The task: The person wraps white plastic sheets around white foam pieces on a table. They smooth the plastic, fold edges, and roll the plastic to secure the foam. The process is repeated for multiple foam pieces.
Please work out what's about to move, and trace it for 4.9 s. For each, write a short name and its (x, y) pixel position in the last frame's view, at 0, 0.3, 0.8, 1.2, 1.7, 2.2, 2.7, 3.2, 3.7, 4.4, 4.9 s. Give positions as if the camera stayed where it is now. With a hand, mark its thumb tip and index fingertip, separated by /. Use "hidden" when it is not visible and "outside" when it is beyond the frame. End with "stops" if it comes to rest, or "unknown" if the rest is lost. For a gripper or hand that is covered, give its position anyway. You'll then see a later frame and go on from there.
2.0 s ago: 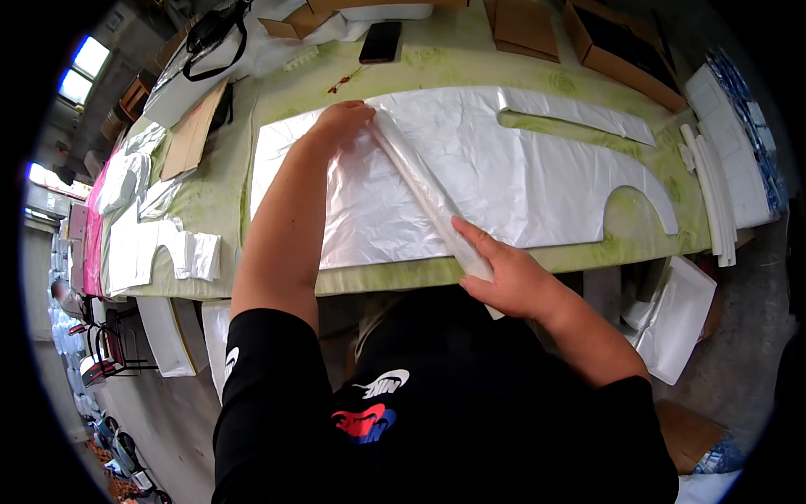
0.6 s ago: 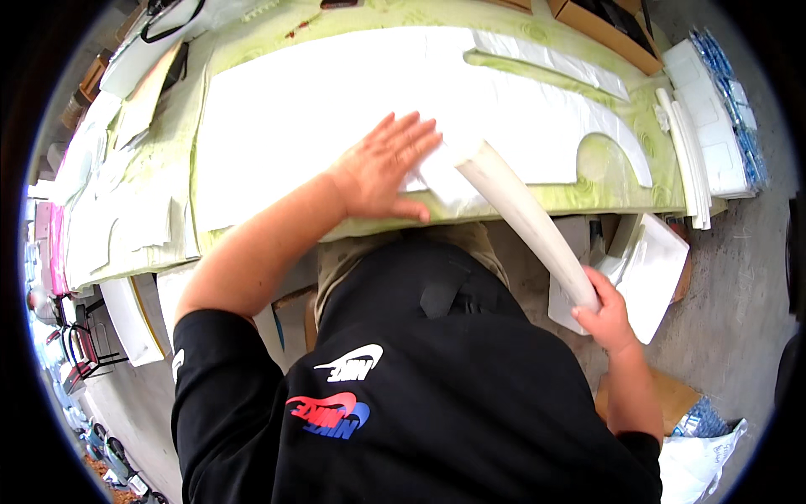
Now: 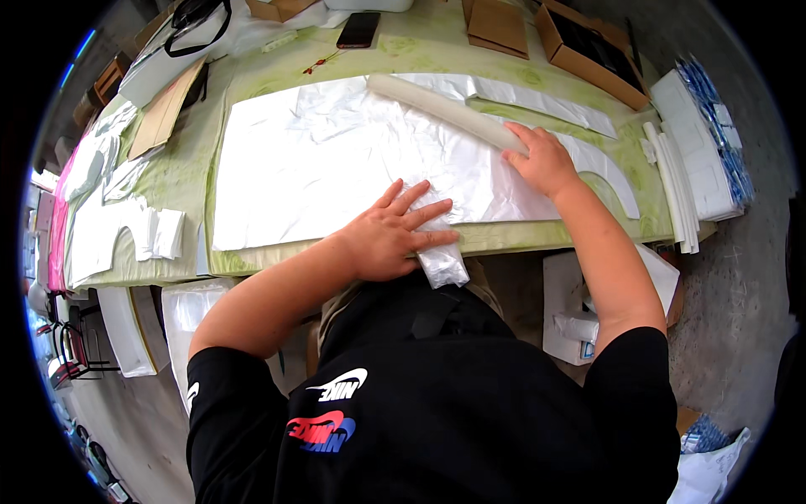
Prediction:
thin white plastic sheet: (413, 202) (420, 227) (408, 159) (401, 171) (405, 189) (407, 229) (402, 194) (399, 195) (405, 187) (366, 267) (187, 234)
left hand: (413, 260)/(454, 237) (413, 267)/(453, 256) (394, 203)/(373, 144) (392, 197)/(394, 165) (424, 227)/(401, 158) (381, 250)/(405, 204) (377, 211)/(375, 207) (412, 224)/(405, 176) (379, 287)/(375, 264) (357, 256)/(362, 245) (170, 227)/(176, 218)
right hand: (507, 157)/(509, 127) (470, 241)/(451, 212) (417, 171)/(423, 176) (404, 163)/(416, 169) (422, 201)/(428, 176) (439, 235)/(426, 214) (414, 202)/(428, 204) (412, 199)/(423, 186) (407, 204)/(405, 168) (376, 245)/(369, 227) (376, 247)/(370, 233)

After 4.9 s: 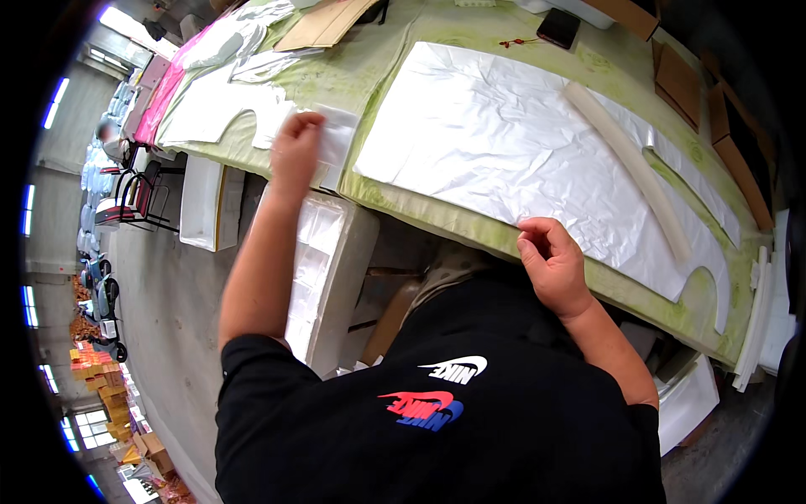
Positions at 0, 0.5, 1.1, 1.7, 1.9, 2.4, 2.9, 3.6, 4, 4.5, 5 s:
white rolling tube: (636, 166) (636, 166) (629, 164) (617, 217) stops
thin white plastic sheet: (327, 141) (298, 129) stops
thin white plastic sheet: (548, 157) (548, 157) (548, 157) (548, 157) (548, 157) (604, 193) (602, 188) (614, 180) (608, 173) (566, 185) (566, 180)
left hand: (312, 127)/(321, 120) (279, 123)/(284, 114) (351, 115)/(353, 99) (616, 253)/(636, 235) (616, 254)/(636, 236) (652, 280)/(649, 264) (657, 267)/(652, 255) (657, 260)/(648, 251) (694, 212)/(684, 205) (535, 119)/(527, 96) (592, 198)/(607, 171)
right hand: (521, 245)/(522, 228) (532, 247)/(533, 236) (661, 245)/(671, 217) (599, 285)/(630, 253) (622, 291)/(645, 271) (620, 309)/(626, 286) (617, 313)/(626, 291) (683, 240)/(698, 227) (673, 241)/(686, 216) (697, 244)/(707, 234) (695, 246)/(700, 236)

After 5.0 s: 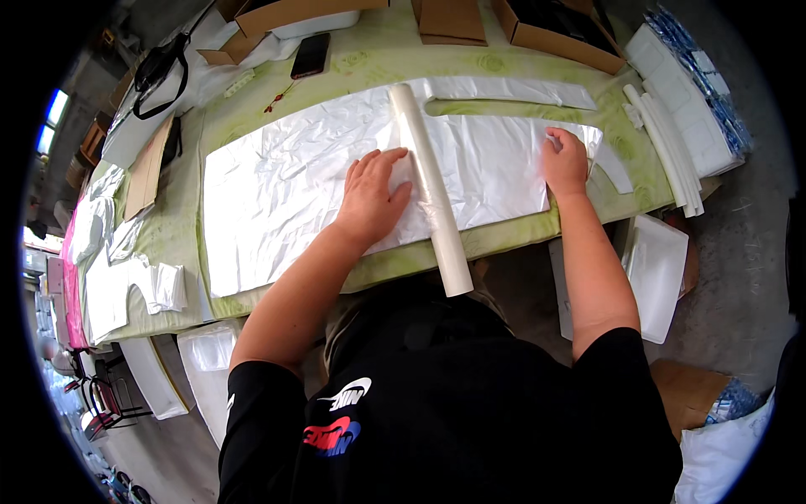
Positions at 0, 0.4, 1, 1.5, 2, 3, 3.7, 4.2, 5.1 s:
white rolling tube: (431, 186) (420, 189) (373, 201) (364, 204) (342, 210) (229, 231) (216, 221) (343, 196) (390, 216)
thin white plastic sheet: (397, 176) (396, 175) (384, 172) (345, 170) (340, 174) (235, 202) (216, 202) (336, 174) (381, 192)
left hand: (403, 185)/(401, 152) (395, 170)/(386, 143) (377, 204)/(381, 176) (344, 230)/(344, 213) (345, 191)/(358, 181) (263, 225)/(225, 191) (224, 212)/(190, 181) (346, 155)/(321, 127) (325, 126)/(317, 126)
right hand: (548, 142)/(548, 130) (423, 231)/(412, 208) (399, 145)/(408, 117) (334, 228)/(319, 201) (340, 253)/(334, 246) (340, 318)/(327, 314) (348, 307)/(334, 298) (365, 256)/(354, 194) (439, 288)/(432, 217)

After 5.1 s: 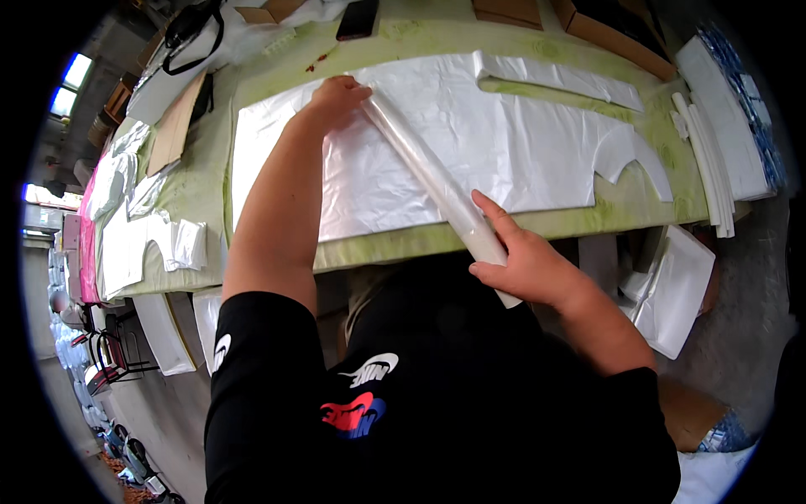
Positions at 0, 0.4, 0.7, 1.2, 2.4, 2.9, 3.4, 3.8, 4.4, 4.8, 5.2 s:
white rolling tube: (441, 189) (492, 235) (543, 298) (506, 214) (507, 102) stops
thin white plastic sheet: (422, 164) (438, 172) (427, 166) (431, 193) (436, 212) (447, 217) (449, 213) (431, 156) (412, 155) (439, 204) (452, 221)
left hand: (369, 91)/(360, 90) (370, 89)/(358, 78) (373, 89)/(358, 73) (436, 258)/(460, 198) (398, 215)/(433, 165) (441, 163)/(442, 128) (425, 234)/(437, 176) (431, 204)/(422, 187) (432, 179)/(415, 148) (452, 239)/(442, 177) (435, 244)/(448, 196)
right hand: (478, 270)/(477, 196) (555, 348)/(554, 281) (580, 378)/(583, 332) (574, 281)/(573, 236) (498, 252)/(455, 227) (481, 234)/(444, 220) (470, 209)/(450, 201) (441, 151)/(446, 159) (425, 141)/(440, 143) (461, 219)/(465, 184) (494, 211)/(468, 191)

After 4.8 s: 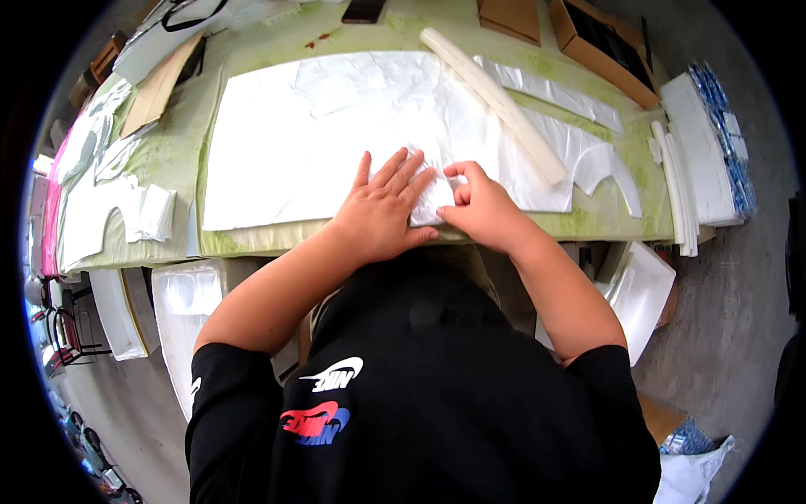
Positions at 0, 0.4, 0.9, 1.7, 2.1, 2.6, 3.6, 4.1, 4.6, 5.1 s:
white rolling tube: (499, 101) (499, 101) (499, 101) (499, 101) (499, 101) (499, 101) (499, 101) (486, 125) (474, 162) (472, 160)
thin white plastic sheet: (427, 193) (440, 210) (445, 194) (441, 171) (440, 165) (377, 265) (180, 148) (175, 159) stops
thin white plastic sheet: (403, 126) (403, 126) (403, 126) (403, 126) (403, 126) (403, 126) (403, 126) (403, 126) (403, 126) (487, 134)
left hand: (430, 231)/(427, 169) (414, 234)/(432, 188) (411, 198)/(413, 186) (440, 193)/(441, 145) (408, 256)/(412, 243) (385, 250)/(397, 246) (172, 156)/(174, 136) (269, 111)/(271, 83) (491, 171)/(504, 141) (524, 204)/(527, 173)
right hand: (442, 212)/(448, 179) (475, 207)/(453, 185) (461, 204)/(457, 190) (450, 169)/(453, 144) (448, 173)/(447, 144) (402, 239)/(393, 214) (438, 201)/(432, 185) (488, 215)/(507, 161) (512, 221)/(533, 189) (559, 181)/(569, 167)

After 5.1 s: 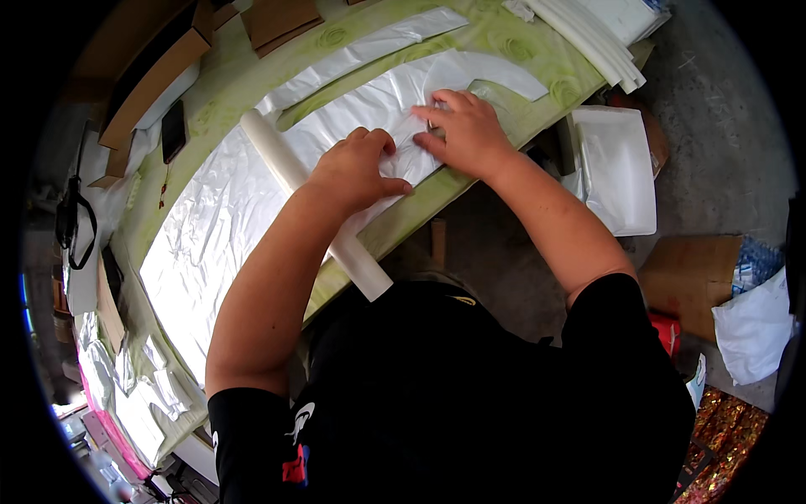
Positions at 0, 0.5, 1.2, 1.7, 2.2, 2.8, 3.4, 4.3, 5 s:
white rolling tube: (311, 202) (311, 202) (311, 202) (311, 202) (311, 202) (311, 202) (311, 202) (297, 211) (279, 233)
thin white plastic sheet: (334, 145) (323, 161) (323, 162) (320, 165) (335, 174) (336, 140) (314, 176) (283, 199) (289, 195)
left hand: (403, 186)/(388, 152) (390, 167)/(388, 165) (394, 166)/(387, 157) (387, 161)/(384, 160) (373, 144)/(373, 148) (409, 70)/(404, 77) (201, 214)/(203, 215) (281, 207)/(265, 185) (288, 250)/(270, 224)
right hand: (426, 132)/(426, 109) (544, 90)/(551, 62) (434, 149)/(430, 124) (415, 207)/(400, 192) (404, 165)/(391, 142) (415, 102)/(401, 69) (481, 62)/(496, 44) (319, 259)/(304, 243) (280, 131)/(277, 96)

